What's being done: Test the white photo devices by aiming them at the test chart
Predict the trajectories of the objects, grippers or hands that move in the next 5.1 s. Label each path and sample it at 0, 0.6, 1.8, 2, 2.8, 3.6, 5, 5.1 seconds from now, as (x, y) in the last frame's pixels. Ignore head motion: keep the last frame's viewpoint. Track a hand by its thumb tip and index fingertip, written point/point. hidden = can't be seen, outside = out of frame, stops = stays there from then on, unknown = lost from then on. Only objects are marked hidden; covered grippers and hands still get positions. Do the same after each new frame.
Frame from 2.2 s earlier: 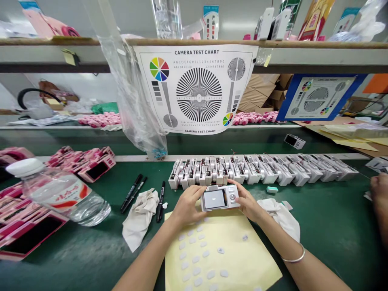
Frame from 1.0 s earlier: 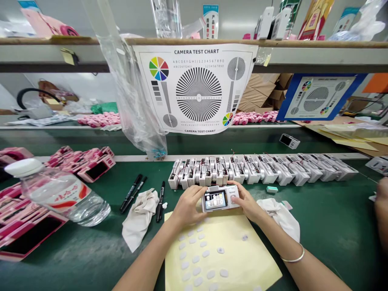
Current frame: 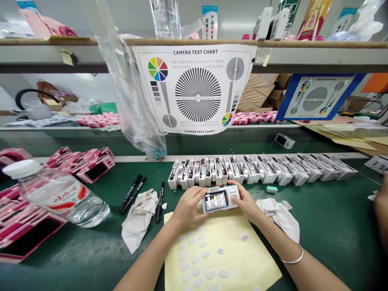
left hand: (209, 210)/(211, 190) (207, 209)/(209, 190) (209, 212)/(212, 201) (213, 216)/(208, 198) (222, 219)/(211, 201) (223, 220)/(211, 202) (211, 206)/(204, 196) (211, 206)/(204, 196)
right hand: (230, 200)/(227, 183) (230, 198)/(227, 182) (247, 202)/(239, 181) (249, 201)/(239, 179) (246, 199)/(236, 181) (246, 197)/(234, 182) (236, 197)/(234, 185) (236, 198)/(234, 185)

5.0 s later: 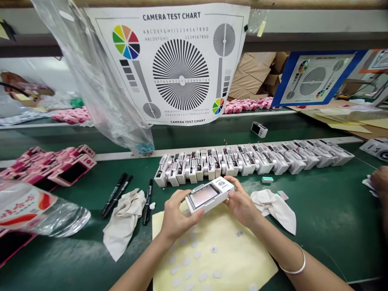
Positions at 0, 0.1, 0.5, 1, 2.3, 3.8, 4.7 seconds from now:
white digital camera: (210, 196) (210, 196) (211, 197) (212, 196) (192, 187) (197, 225) (215, 209)
left hand: (201, 205)/(194, 193) (201, 205)/(195, 194) (203, 208)/(197, 196) (203, 208)/(197, 195) (188, 212)/(173, 187) (204, 276)/(178, 213) (199, 222)/(193, 195)
right hand: (228, 194)/(227, 179) (229, 195)/(227, 179) (230, 195)/(229, 179) (230, 195)/(227, 178) (217, 213)/(218, 198) (224, 235)/(206, 192) (238, 228)/(233, 183)

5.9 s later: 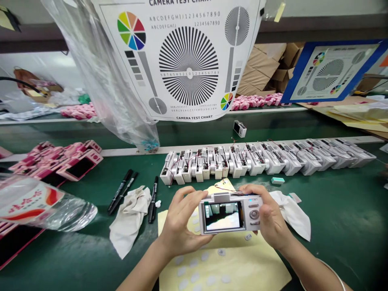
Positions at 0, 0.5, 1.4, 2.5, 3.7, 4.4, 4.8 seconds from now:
white digital camera: (231, 213) (230, 213) (236, 206) (200, 129) (183, 133) stops
white digital camera: (167, 168) (167, 168) (167, 168) (167, 168) (148, 177) (217, 192) (208, 186)
left hand: (212, 220)/(211, 194) (212, 221)/(210, 194) (216, 231)/(205, 186) (217, 209)/(214, 211) unknown
right hand: (264, 204)/(241, 197) (264, 204)/(240, 196) (250, 192)/(239, 183) (197, 130)/(199, 126) (148, 171)/(154, 166) (220, 177)/(224, 183) (229, 181)/(224, 186)

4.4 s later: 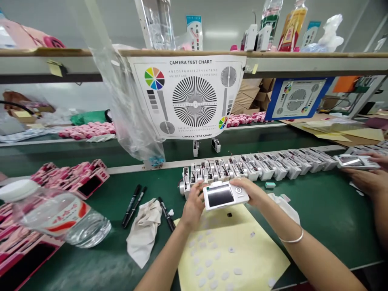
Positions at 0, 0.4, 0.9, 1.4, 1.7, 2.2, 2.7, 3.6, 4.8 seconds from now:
white digital camera: (225, 195) (216, 192) (202, 183) (213, 190) (214, 191) (214, 191) (221, 196) (221, 195) (219, 193)
small black memory card: (229, 215) (229, 215) (230, 217) (232, 191) (234, 191) (233, 190) hidden hidden hidden
white wiping cloth: (286, 209) (286, 209) (286, 209) (286, 209) (286, 209) (286, 209) (286, 209) (286, 209) (273, 208)
left hand: (201, 192)/(208, 181) (215, 204)/(202, 185) (202, 191)/(193, 183) (215, 200)/(199, 185) (215, 201)/(198, 185) (217, 201)/(201, 186) (220, 202)/(216, 200) (220, 202)/(216, 200) (217, 199)/(215, 195)
right hand: (227, 182)/(230, 187) (232, 187)/(228, 192) (234, 217)/(233, 217) (231, 190)/(239, 188) (234, 190)/(242, 186) (231, 189)/(240, 186) (232, 189)/(226, 179) (233, 190)/(228, 183) (267, 197)/(262, 192)

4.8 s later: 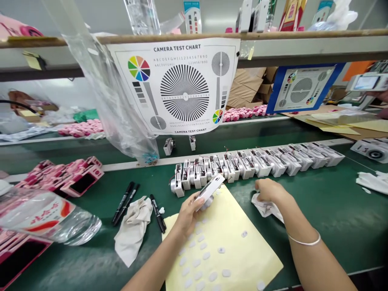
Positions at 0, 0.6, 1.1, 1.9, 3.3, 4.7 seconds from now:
white digital camera: (208, 192) (213, 196) (209, 193) (207, 193) (216, 203) (219, 208)
white wiping cloth: (267, 206) (231, 200) (227, 197) (226, 196) (242, 201) (249, 191)
left hand: (205, 198)/(206, 193) (215, 207)/(208, 195) (210, 202)/(205, 192) (210, 203)/(201, 190) (205, 218)/(208, 191) (209, 224)/(208, 195)
right hand: (261, 195)/(256, 190) (223, 186)/(221, 188) (226, 179)/(226, 182) (224, 184)/(219, 182) (234, 191)/(227, 191) (231, 201)/(222, 181)

